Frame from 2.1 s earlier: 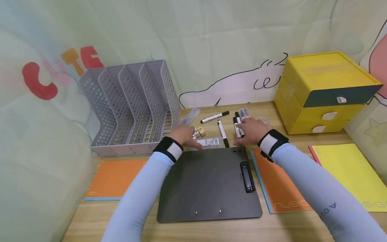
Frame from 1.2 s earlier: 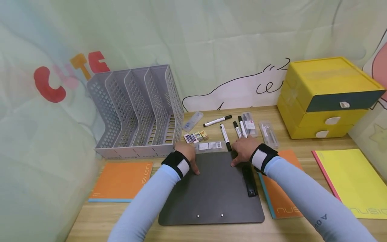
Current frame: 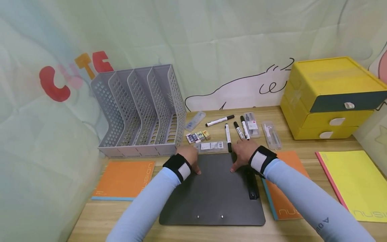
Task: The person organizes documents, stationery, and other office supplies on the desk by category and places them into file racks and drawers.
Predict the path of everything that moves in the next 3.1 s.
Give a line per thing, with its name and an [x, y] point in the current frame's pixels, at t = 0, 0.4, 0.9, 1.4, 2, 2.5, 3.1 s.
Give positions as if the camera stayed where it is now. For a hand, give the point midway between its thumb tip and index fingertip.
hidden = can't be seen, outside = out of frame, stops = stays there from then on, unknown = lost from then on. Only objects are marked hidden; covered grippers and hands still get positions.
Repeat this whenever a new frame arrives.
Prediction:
black clipboard folder: [212, 189] [212, 188] [212, 189] [214, 180] [215, 168] [209, 144] hidden
left hand: [189, 166] [179, 166] [173, 161] [170, 152] [209, 135] [198, 118] unknown
right hand: [226, 161] [231, 162] [229, 161] [230, 147] [227, 133] [251, 111] unknown

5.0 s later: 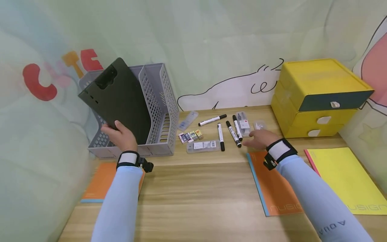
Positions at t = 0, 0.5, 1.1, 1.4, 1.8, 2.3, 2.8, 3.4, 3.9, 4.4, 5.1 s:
orange notebook with blue spine: [276, 184] [276, 184] [276, 184] [276, 184] [276, 184] [276, 184] [274, 186] [271, 183] [263, 174] [254, 168] [219, 128]
left hand: [107, 119] [105, 115] [183, 113] [195, 127] [196, 140] [198, 144] [204, 144] [212, 146] [223, 151] [225, 147] [194, 109]
right hand: [239, 140] [238, 141] [238, 139] [239, 138] [239, 140] [244, 147] [245, 158] [242, 155] [231, 146] [226, 134] [246, 135]

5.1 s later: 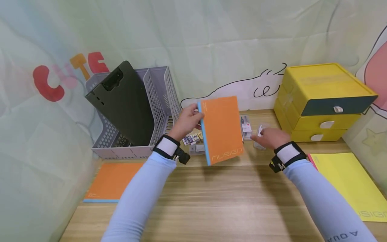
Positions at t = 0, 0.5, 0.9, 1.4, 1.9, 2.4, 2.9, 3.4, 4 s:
orange notebook with blue spine: [221, 130] [173, 82] [134, 61] [137, 79] [154, 101] [158, 111] [160, 109] [161, 108] [157, 98]
left hand: [197, 111] [146, 80] [110, 74] [117, 86] [136, 102] [143, 112] [151, 104] [152, 108] [163, 105]
right hand: [248, 138] [244, 146] stops

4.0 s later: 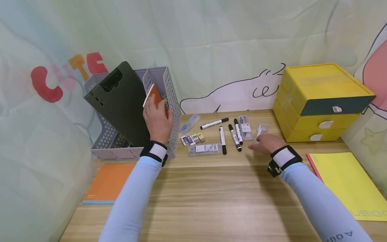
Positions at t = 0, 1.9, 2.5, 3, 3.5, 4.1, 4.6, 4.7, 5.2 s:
orange notebook with blue spine: [157, 99] [154, 115] stops
yellow notebook with pink spine: [349, 185] [306, 176] [293, 175] [286, 173] [268, 166] [245, 156] [226, 140] [222, 134] [189, 97]
left hand: [162, 106] [198, 144] [198, 144] [198, 145] [202, 144] [216, 141] [202, 123] [198, 118] [162, 88]
right hand: [246, 145] [296, 155] [286, 155] [282, 149] unknown

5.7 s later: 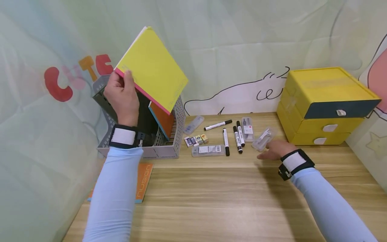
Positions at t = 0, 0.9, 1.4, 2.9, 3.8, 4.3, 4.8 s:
yellow notebook with pink spine: [152, 69] [153, 87] [164, 112] stops
orange notebook with blue spine: [142, 183] [142, 183] [142, 183] [142, 183] [138, 182] [137, 182] [166, 181]
left hand: [124, 70] [134, 87] [148, 110] [109, 123] unknown

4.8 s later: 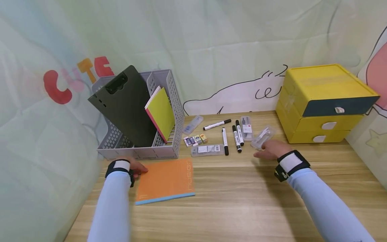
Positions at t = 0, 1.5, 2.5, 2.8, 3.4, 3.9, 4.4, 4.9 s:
orange notebook with blue spine: [165, 181] [198, 190] [225, 166] [228, 160] [228, 133] [209, 114] [142, 80] [150, 97]
left hand: [139, 169] [173, 172] [201, 145] [204, 131] [199, 133] [185, 114] [124, 89] [135, 100]
right hand: [250, 153] [247, 150] [228, 146] [231, 145] [237, 130] [247, 136] [249, 147] [246, 147]

